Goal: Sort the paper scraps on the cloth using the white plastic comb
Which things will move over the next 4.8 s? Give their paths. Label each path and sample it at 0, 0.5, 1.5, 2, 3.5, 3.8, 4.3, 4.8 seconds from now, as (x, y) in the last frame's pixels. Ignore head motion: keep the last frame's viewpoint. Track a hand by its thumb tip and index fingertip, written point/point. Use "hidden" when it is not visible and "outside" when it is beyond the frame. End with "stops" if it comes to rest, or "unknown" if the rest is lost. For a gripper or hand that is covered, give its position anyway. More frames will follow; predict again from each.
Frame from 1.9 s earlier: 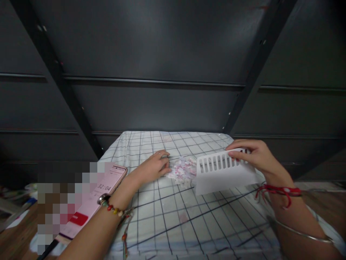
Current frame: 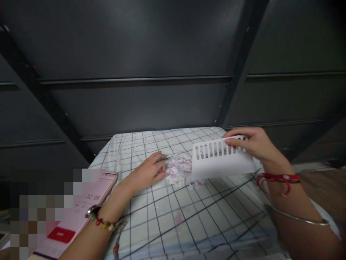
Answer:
white slotted plastic comb: (222, 158) (219, 165) (220, 165) (216, 167) (214, 168) (215, 166) (211, 168) (212, 172)
pile of pink and white paper scraps: (183, 170) (183, 168) (184, 168) (181, 169) (179, 169) (179, 169) (177, 170) (171, 172)
right hand: (224, 140)/(225, 139) (220, 145)/(219, 145) (221, 147)/(220, 146) (217, 148)/(217, 148) (215, 149)/(215, 149) (215, 149)/(215, 147) (212, 150)/(212, 150) (218, 157)/(218, 157)

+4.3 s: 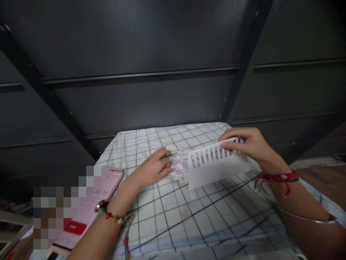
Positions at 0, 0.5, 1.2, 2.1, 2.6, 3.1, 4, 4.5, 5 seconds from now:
white slotted plastic comb: (218, 163) (220, 167) (247, 238) (202, 237) (210, 250) hidden (265, 244) (256, 171) (255, 180)
pile of pink and white paper scraps: (183, 165) (179, 165) (182, 171) (183, 173) (183, 173) (183, 173) (183, 173) (183, 173) (186, 168)
left hand: (172, 169)/(169, 169) (169, 167)/(166, 169) (161, 187)/(161, 180) (141, 219)/(143, 197) (137, 216)/(142, 198) (128, 215)/(141, 197) (132, 214)/(143, 200) (157, 187)/(156, 174) (165, 191)/(165, 178)
right hand: (219, 145)/(219, 145) (226, 151)/(227, 152) (279, 252)/(250, 230) (231, 240)/(210, 227) outside/(220, 237) unknown

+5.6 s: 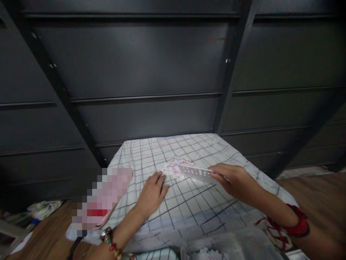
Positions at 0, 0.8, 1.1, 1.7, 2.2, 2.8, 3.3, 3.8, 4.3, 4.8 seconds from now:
white slotted plastic comb: (203, 176) (207, 179) (211, 183) (209, 184) (211, 187) (213, 188) (224, 189) (215, 181) (215, 188) (223, 188)
right hand: (212, 172)/(210, 177) (216, 175)/(213, 180) (222, 180)/(216, 183) (221, 180)/(214, 184) (222, 181)/(219, 187) (223, 185)/(217, 188) (238, 186)/(229, 187) (227, 177)/(220, 179) (228, 186)/(223, 190) (233, 185)/(226, 186)

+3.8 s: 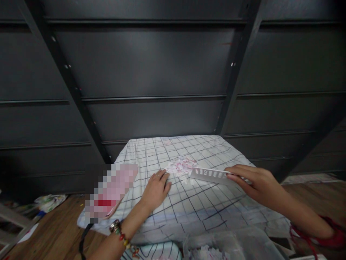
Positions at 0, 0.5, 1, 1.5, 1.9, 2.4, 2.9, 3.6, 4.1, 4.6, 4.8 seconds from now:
white slotted plastic comb: (218, 178) (218, 183) (226, 185) (216, 178) (217, 184) (221, 188) (226, 191) (229, 189) (226, 199) (221, 188) (218, 187)
right hand: (230, 174)/(224, 176) (232, 182)/(226, 185) (236, 182)/(229, 183) (227, 176)/(220, 176) (225, 179)/(223, 186) (234, 184)/(228, 188) (235, 183)/(231, 187) (244, 186)/(234, 188) (243, 196)/(232, 195) (233, 183)/(225, 185) (229, 182)/(222, 185)

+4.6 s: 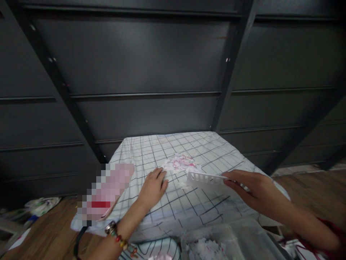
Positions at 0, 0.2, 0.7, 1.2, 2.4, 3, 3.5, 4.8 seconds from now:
white slotted plastic comb: (217, 184) (215, 183) (218, 181) (216, 187) (213, 205) (187, 251) (209, 210) (228, 168)
left hand: (166, 180)/(166, 173) (166, 180)/(166, 173) (166, 180)/(167, 173) (166, 180)/(166, 173) (166, 182)/(167, 180) (149, 202)/(153, 189) (149, 202)/(152, 189) (171, 174)/(169, 161)
right hand: (228, 179)/(221, 181) (225, 178)/(218, 181) (230, 177)/(222, 179) (227, 180)/(222, 186) (229, 201)/(218, 199) (211, 242)/(197, 241) (223, 206)/(216, 203) (238, 162)/(232, 163)

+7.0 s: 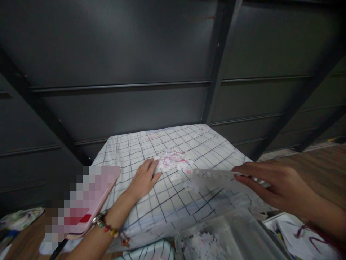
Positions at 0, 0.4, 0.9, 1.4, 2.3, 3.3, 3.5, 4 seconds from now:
white slotted plastic comb: (226, 181) (225, 174) (233, 178) (228, 180) (216, 179) (211, 171) (219, 171) (221, 171)
right hand: (241, 176)/(233, 178) (237, 169)/(231, 173) (248, 172)/(239, 172) (245, 176)/(236, 177) (232, 175)/(224, 176) (225, 168)/(219, 170) (232, 168)/(226, 170) (234, 168)/(229, 171)

